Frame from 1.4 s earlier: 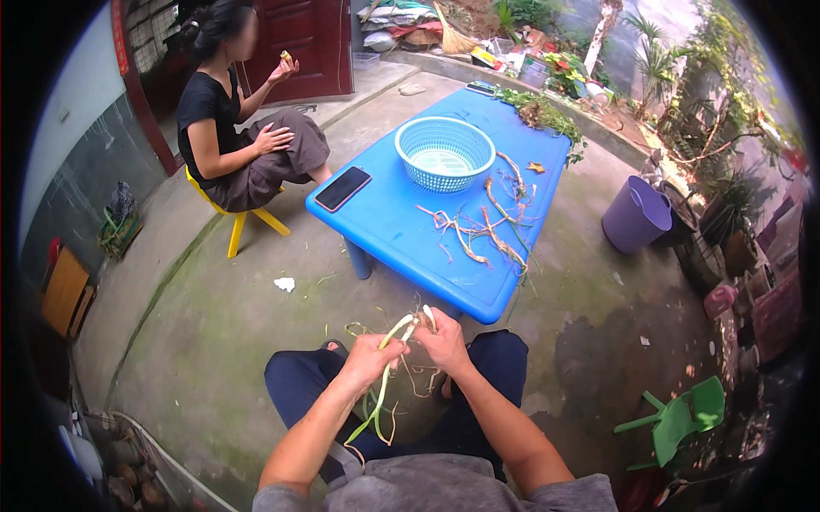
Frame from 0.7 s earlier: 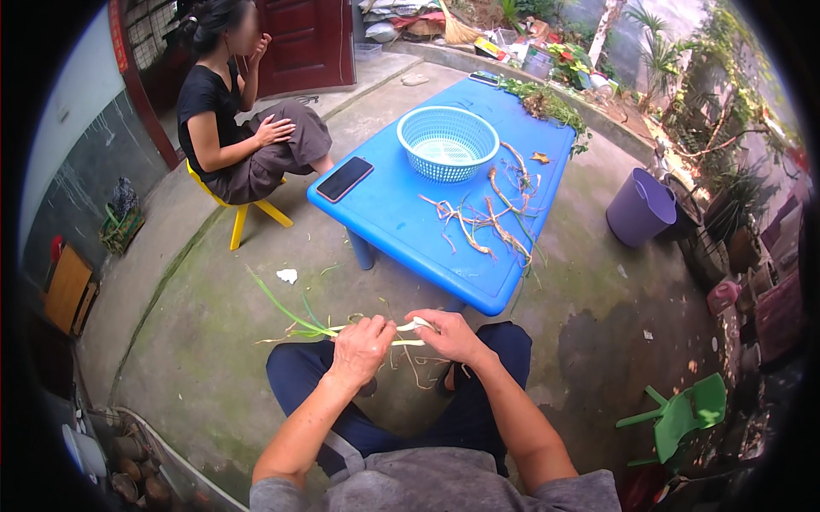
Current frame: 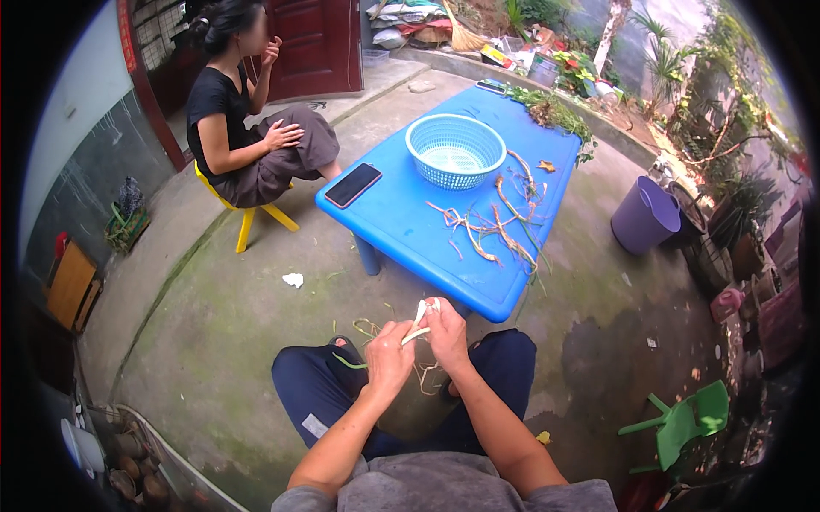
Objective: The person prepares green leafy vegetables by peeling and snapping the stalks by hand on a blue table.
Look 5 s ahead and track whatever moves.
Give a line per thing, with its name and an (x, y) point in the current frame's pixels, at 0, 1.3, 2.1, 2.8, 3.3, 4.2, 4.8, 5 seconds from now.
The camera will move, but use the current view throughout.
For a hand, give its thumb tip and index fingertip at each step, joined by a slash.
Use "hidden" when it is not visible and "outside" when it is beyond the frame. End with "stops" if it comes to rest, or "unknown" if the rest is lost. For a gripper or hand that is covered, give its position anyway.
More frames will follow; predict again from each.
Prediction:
bunch of peeled green onions: (404, 338) (364, 311) (392, 342) (372, 350) (384, 343) (352, 336) (338, 308) (343, 313)
left hand: (413, 337)/(414, 326) (372, 297)/(364, 300) (407, 327)/(412, 322) (392, 348)/(388, 348) (403, 347)/(396, 348) (355, 309)/(347, 317) (331, 289)/(330, 297) (328, 295)/(329, 302)
right hand: (429, 309)/(425, 305) (412, 352)/(411, 344) (421, 313)/(419, 324) (470, 290)/(466, 303) (415, 324)/(411, 324) (434, 323)/(429, 328) (400, 350)/(400, 358) (425, 324)/(421, 328)

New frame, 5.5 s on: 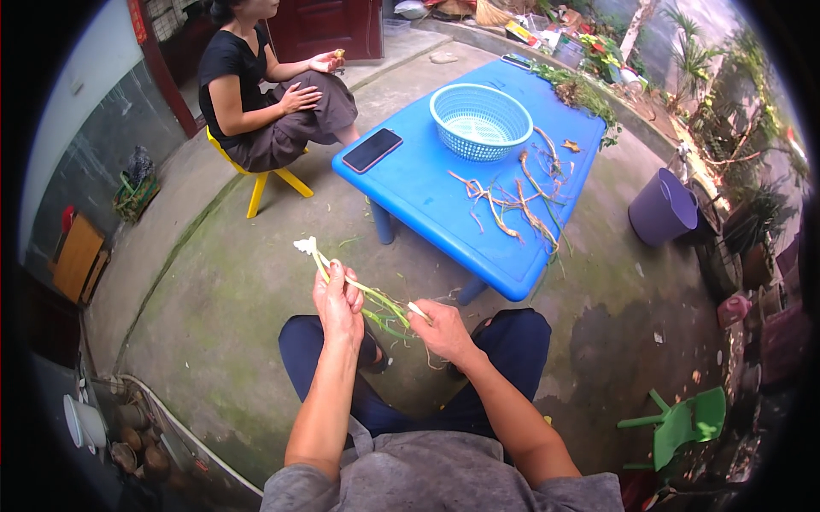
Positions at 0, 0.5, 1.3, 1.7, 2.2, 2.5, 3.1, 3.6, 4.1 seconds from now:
bunch of peeled green onions: (352, 284) (342, 280) (375, 312) (388, 288) (412, 284) (348, 304) (384, 321) (391, 325) (396, 328)
green onion with dry brown skin: (495, 212) (495, 212) (499, 228) (472, 263) (451, 270) (386, 254) (409, 288) (422, 310) (426, 311)
green onion with long reddish root: (534, 221) (534, 221) (534, 221) (534, 221) (536, 244) (536, 239) (531, 229) stops
left hand: (334, 261)/(339, 269) (350, 265)/(355, 267) (392, 298)/(388, 314) (399, 271)/(409, 263) (423, 286)/(424, 281) (359, 281)/(364, 279) (403, 305)/(400, 303) (411, 328)/(408, 330) (411, 335)/(406, 336)
right hand: (414, 310)/(414, 314) (474, 273)/(455, 269) (504, 239)/(509, 230) (491, 279)/(490, 268) (494, 268)/(498, 248) (501, 249)/(504, 231) (403, 322)/(404, 315) (427, 314)/(426, 322) (422, 333)/(425, 336)

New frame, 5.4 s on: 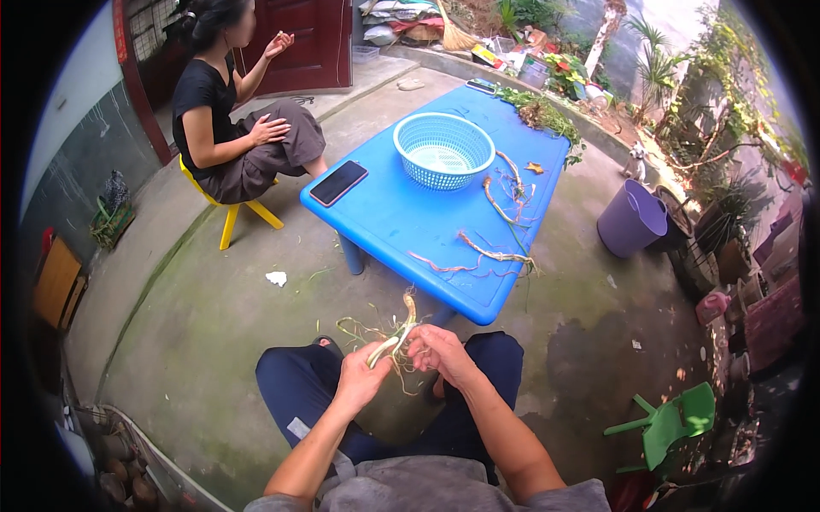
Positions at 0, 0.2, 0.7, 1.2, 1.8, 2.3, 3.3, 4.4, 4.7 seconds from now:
bunch of peeled green onions: (377, 358) (381, 365) (386, 356) (380, 358) (387, 362) (384, 361) (368, 380) (347, 369) (360, 380)
green onion with dry brown skin: (405, 329) (415, 334) (407, 330) (401, 335) (395, 339) (400, 339) (412, 346) (374, 354) (383, 350)
left hand: (391, 360)/(394, 350) (393, 366)/(396, 356) (398, 358)/(397, 357) (397, 361)/(399, 366) (391, 366)/(392, 362) (390, 363)/(389, 362) (387, 378)/(386, 384) (367, 359)/(370, 369) (374, 356)/(383, 365)
right hand: (422, 329)/(409, 337) (411, 338)/(405, 338) (407, 347)/(405, 346) (413, 338)/(414, 334) (401, 358)/(403, 339) (405, 354)/(405, 345) (444, 309)/(444, 305) (439, 326)/(437, 333) (406, 344)/(398, 345)

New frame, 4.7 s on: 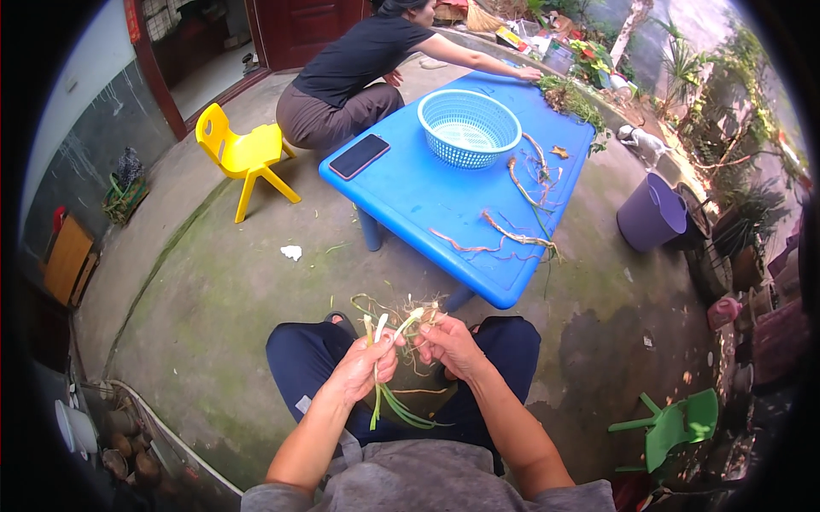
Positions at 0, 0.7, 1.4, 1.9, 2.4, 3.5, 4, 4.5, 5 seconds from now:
bunch of peeled green onions: (375, 358) (364, 354) (378, 333) (394, 324) (396, 333) (384, 351) (372, 350) (392, 343) (336, 324)
green onion with dry brown skin: (401, 329) (374, 313) (372, 298) hidden hidden (415, 347) (406, 335) (366, 306) (328, 276)
left hand: (391, 335)/(399, 344) (367, 318)/(377, 324) (369, 295)/(378, 300) (405, 315)/(407, 310) (408, 322)/(411, 318) (404, 350)/(404, 355) (392, 345)/(400, 346) (412, 336)/(410, 347) (323, 279)/(338, 277)
right hand: (425, 323)/(416, 324) (442, 309)/(436, 307) (403, 337)/(402, 326) (413, 320)/(408, 325) (427, 322)/(430, 315) (465, 315)/(466, 309) (429, 321)/(420, 317) (442, 313)/(440, 312) (447, 327)/(444, 319)

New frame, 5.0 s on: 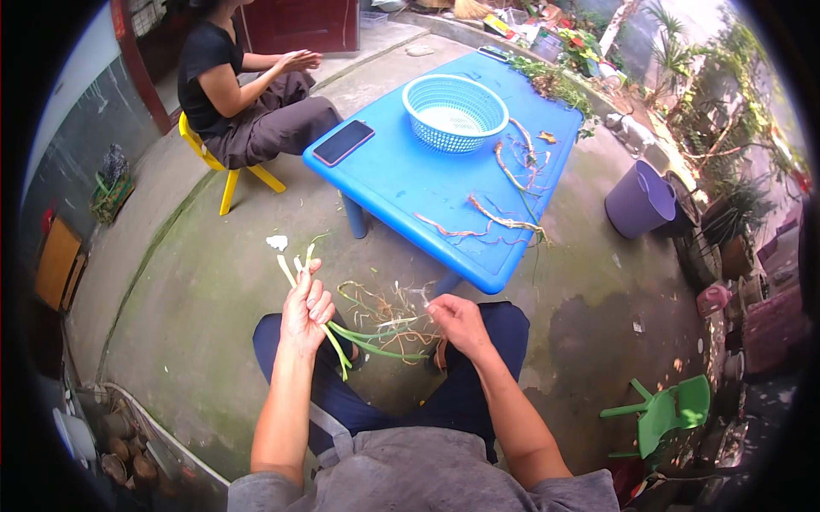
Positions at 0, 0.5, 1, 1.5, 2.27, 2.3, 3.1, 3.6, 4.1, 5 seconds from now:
bunch of peeled green onions: (318, 315) (345, 330) (361, 316) (401, 285) (350, 301) (349, 303) (380, 312) (362, 317) (350, 326) (367, 338)
green onion with long reddish root: (506, 221) (503, 221) (501, 193) (428, 250) (379, 244) (379, 243) (430, 274) (417, 281) (405, 302) (417, 309)
green onion with curved brown stem: (510, 175) (510, 175) (500, 166) (464, 206) (469, 201) stops
left hand: (303, 270)/(318, 267) (342, 288)/(354, 295) (373, 280)/(387, 286) (419, 284)/(415, 281) (363, 278)/(368, 273) (368, 279)/(372, 274) (396, 313)/(392, 309) (390, 300)/(388, 301) (382, 313)/(380, 321) (387, 345)/(383, 343)
right hand: (430, 314)/(428, 307) (512, 228)/(513, 218) (485, 208)/(487, 201) (426, 279)/(423, 273) (497, 212)/(502, 199) (493, 213)/(499, 200) (408, 300)/(405, 294) (403, 297)/(399, 299) (409, 312)/(406, 317) (427, 299)/(426, 302)

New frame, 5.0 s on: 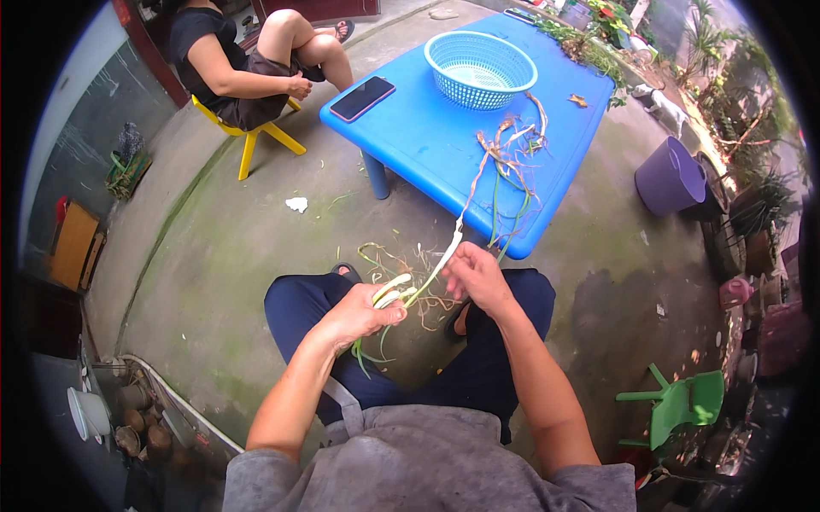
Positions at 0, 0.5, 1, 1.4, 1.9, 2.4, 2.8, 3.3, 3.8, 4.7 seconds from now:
bunch of peeled green onions: (382, 301) (375, 308) (348, 320) (374, 317) (370, 310) (351, 302) (365, 298) (378, 306) (380, 253) (423, 278)
green onion with long reddish root: (436, 270) (425, 272) (384, 280) (407, 277) (388, 275) hidden hidden hidden hidden hidden
green onion with curved brown stem: (500, 163) (500, 163) (500, 163) (500, 163) (500, 163) (500, 163) (493, 159) (534, 148) (504, 174) (475, 218)
left hand: (403, 309)/(399, 308) (404, 305)/(404, 301) (372, 300)/(373, 308) (391, 292)/(398, 299) (384, 283)/(394, 297) (362, 269)/(368, 278) (375, 267)/(380, 277) (396, 275)/(403, 283) (405, 225)/(412, 225) (445, 248)/(448, 256)
right hand: (448, 261)/(447, 265) (454, 239)/(451, 241) (503, 217)/(497, 219) (409, 263)/(403, 262) (477, 211)/(471, 213) (545, 157)/(542, 152) (500, 158)/(497, 155) (539, 134)/(539, 139) (528, 159)/(527, 151) (460, 237)/(454, 239)

